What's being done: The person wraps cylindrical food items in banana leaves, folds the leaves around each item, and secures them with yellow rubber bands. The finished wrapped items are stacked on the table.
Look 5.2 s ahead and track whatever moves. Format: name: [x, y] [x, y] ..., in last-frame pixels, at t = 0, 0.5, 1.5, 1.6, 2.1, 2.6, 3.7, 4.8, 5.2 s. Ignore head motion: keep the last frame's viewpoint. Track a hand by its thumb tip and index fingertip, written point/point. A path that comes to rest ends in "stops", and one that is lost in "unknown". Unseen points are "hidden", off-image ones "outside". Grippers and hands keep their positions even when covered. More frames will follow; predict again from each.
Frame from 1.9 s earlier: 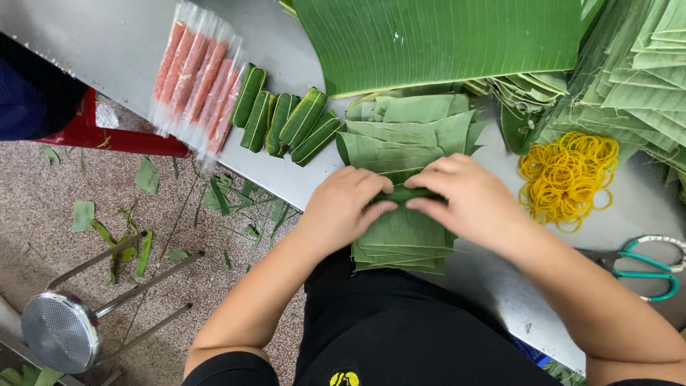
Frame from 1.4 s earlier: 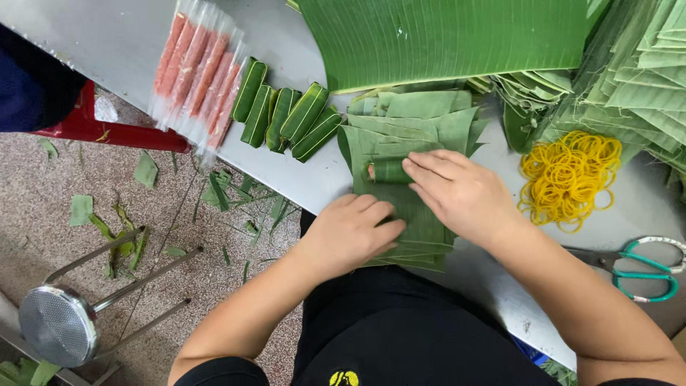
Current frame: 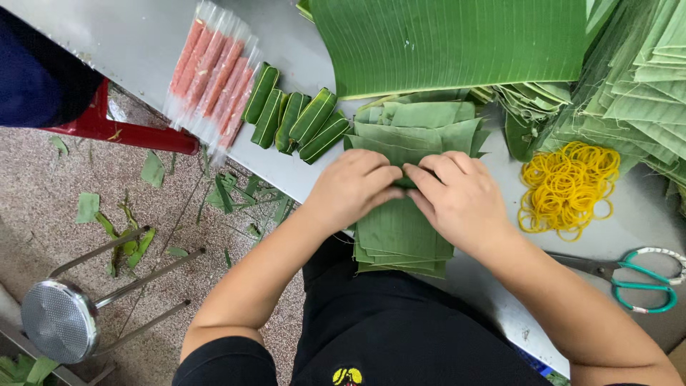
banana leaf wrapped roll: [405, 177] [394, 147] [426, 227] [428, 231] [421, 231] [412, 254] [443, 241] [391, 195] [398, 197]
yellow rubber band: hidden hidden hidden hidden hidden hidden hidden [396, 204] [375, 212]
left hand: [398, 196]/[396, 173] [388, 164]/[392, 124] [412, 268]/[420, 173] [410, 277]/[414, 171] [413, 265]/[427, 193] [404, 248]/[445, 229] [442, 282]/[439, 201] [396, 233]/[382, 153] [387, 220]/[421, 169]
right hand: [412, 194]/[408, 167] [404, 163]/[406, 126] [432, 263]/[440, 192] [437, 265]/[436, 207] [415, 268]/[410, 229] [403, 265]/[411, 237] [501, 189]/[507, 178] [427, 287]/[423, 263] [400, 272]/[411, 235]

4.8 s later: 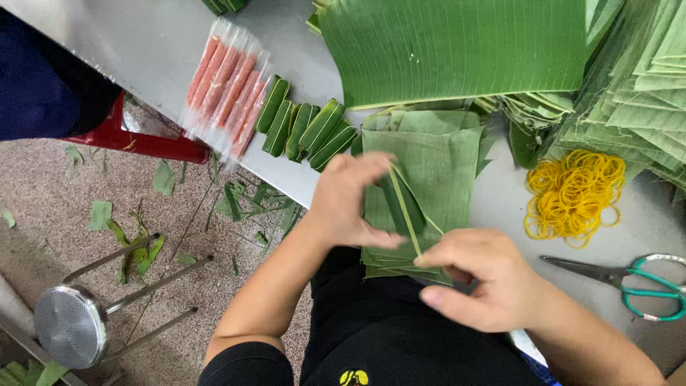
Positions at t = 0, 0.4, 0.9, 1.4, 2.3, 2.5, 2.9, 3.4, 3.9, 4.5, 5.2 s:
banana leaf wrapped roll: [401, 204] [404, 206] [419, 251] [419, 216] [294, 143] [293, 133] stops
large banana leaf: [454, 49] [454, 49] [454, 49] [454, 49] [446, 43] [550, 43] [474, 35] [448, 69] [429, 128] [438, 127] [234, 121]
yellow rubber band: [405, 212] [385, 220] [436, 207] [434, 228] hidden hidden hidden hidden hidden hidden hidden
left hand: [406, 241]/[392, 163] [398, 228]/[430, 179] [417, 237]/[419, 220] [429, 258]/[409, 172] [295, 178]/[273, 117] [305, 151]/[263, 100] outside/[319, 0] [379, 115]/[394, 130] [357, 157]/[368, 145] [371, 177]/[384, 153] [285, 136]/[295, 123]
right hand: [436, 295]/[433, 271] [410, 280]/[420, 243] [449, 227]/[423, 192] [426, 261]/[419, 211] [473, 80]/[467, 40] outside [473, 57]/[452, 62] [482, 81]/[424, 85] [448, 188]/[436, 181] [423, 230]/[416, 210] [663, 276]/[648, 296]

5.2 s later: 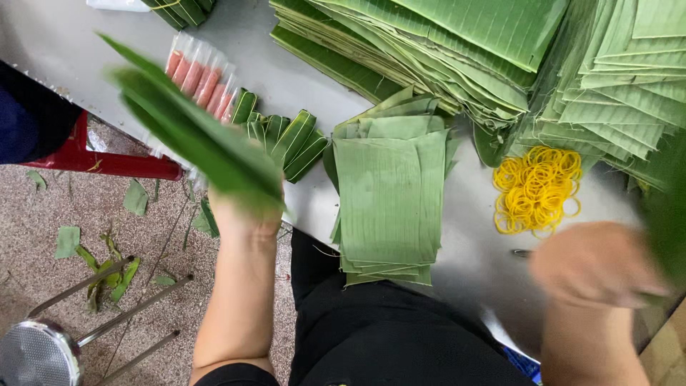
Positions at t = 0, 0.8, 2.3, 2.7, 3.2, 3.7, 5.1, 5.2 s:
large banana leaf: [198, 134] [331, 184] [328, 180] [317, 169] [301, 153] [314, 155] [295, 126] [284, 126]
banana leaf sheet: [498, 27] [498, 27] [491, 32] [334, 125] [407, 108] [464, 93] [371, 138] [351, 154]
left hand: [255, 145]/[265, 130] [345, 188]/[355, 170] [323, 169]/[352, 153] [327, 156]/[354, 150] [325, 179]/[339, 166] [316, 158]/[343, 147] [317, 162]/[346, 146] [329, 170]/[352, 150]
right hand: [630, 256]/[618, 276] [425, 215]/[432, 225] [609, 48]/[577, 19] [421, 182]/[427, 152] [504, 137]/[468, 117] [498, 136]/[452, 123] [384, 243]/[371, 230] [373, 239]/[364, 218]

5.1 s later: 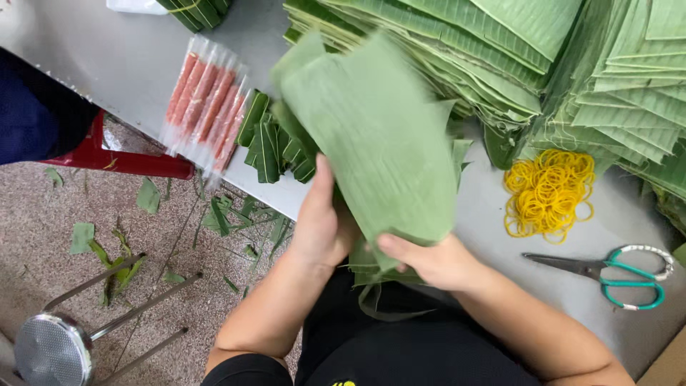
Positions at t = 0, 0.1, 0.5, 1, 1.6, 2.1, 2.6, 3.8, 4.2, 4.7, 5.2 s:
large banana leaf: [300, 127] [290, 126] [221, 123] [344, 165] [317, 180] [279, 161] [95, 242] [394, 245] [401, 190] [393, 203] [403, 206]
banana leaf sheet: [375, 139] [355, 155] [355, 161] [399, 195] [412, 142] stops
pink sausage in plastic sleeve: hidden hidden hidden [228, 135] [228, 135] [228, 135] [228, 135] [228, 135] [232, 134] [236, 126] [371, 209]
left hand: [322, 162]/[351, 147] [334, 170]/[356, 150] [306, 158]/[300, 141] [360, 190]/[355, 165] [328, 165]/[350, 149] [284, 162]/[307, 142] [50, 222]/[50, 203] [393, 257]/[393, 243] [225, 141]/[218, 131] [237, 142]/[226, 141] [371, 216]/[372, 192]
right hand: [387, 244]/[374, 230] [376, 239]/[368, 218] [494, 191]/[483, 220] unknown

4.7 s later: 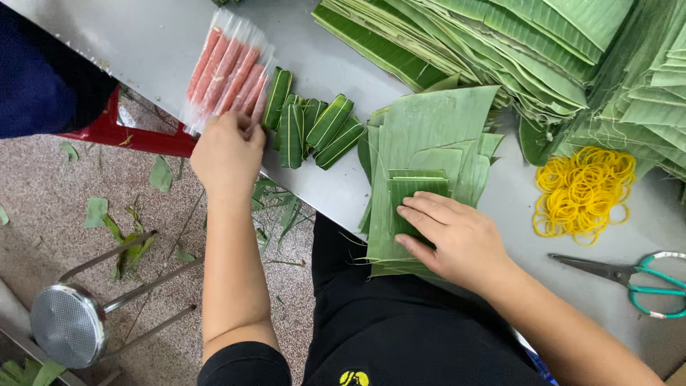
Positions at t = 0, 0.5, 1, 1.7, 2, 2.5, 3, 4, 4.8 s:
large banana leaf: [416, 198] [427, 201] [427, 201] [431, 195] [432, 194] hidden hidden hidden hidden
pink sausage in plastic sleeve: [257, 109] [396, 203] [428, 216] hidden hidden hidden hidden hidden hidden
banana leaf wrapped roll: hidden hidden hidden [427, 201] [429, 199] [425, 176] [429, 220] [428, 192] [424, 153]
left hand: [255, 126]/[244, 124] [393, 210]/[394, 186] [397, 217]/[385, 225] [423, 210]/[421, 193] [416, 209]/[414, 190] [410, 263]/[415, 245] [406, 238]/[415, 224] [420, 204]/[417, 188] [414, 169]/[416, 141]
right hand: [401, 238]/[403, 211] [420, 228]/[417, 206] [456, 220]/[465, 228] [440, 220]/[438, 200] [441, 211]/[443, 189] [442, 195]/[437, 170] [437, 242]/[431, 209] [436, 211]/[433, 190] [444, 176]/[437, 152]

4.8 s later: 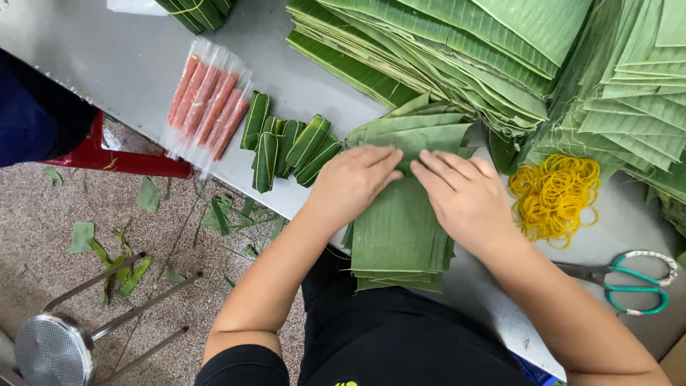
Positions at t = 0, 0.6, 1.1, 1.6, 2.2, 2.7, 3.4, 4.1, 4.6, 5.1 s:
banana leaf wrapped roll: [407, 165] [412, 215] [410, 225] [414, 234] [433, 259] [417, 222] [443, 264] [409, 247] [419, 246] [409, 214]
yellow rubber band: hidden hidden hidden hidden hidden hidden hidden hidden [444, 240] [406, 212]
left hand: [399, 181]/[399, 154] [412, 226]/[412, 185] [411, 248]/[405, 185] [417, 287]/[409, 194] [397, 252]/[443, 244] [417, 272]/[417, 194] [435, 275]/[443, 236] [411, 297]/[399, 193] [401, 297]/[440, 204] [412, 261]/[398, 177]
right hand: [428, 187]/[419, 164] [433, 213]/[419, 174] [416, 277]/[405, 232] [415, 286]/[414, 222] [418, 259]/[420, 248] [454, 241]/[449, 207] [451, 245]/[450, 234] [546, 187]/[549, 187] [458, 229]/[451, 227] [423, 262]/[431, 261]

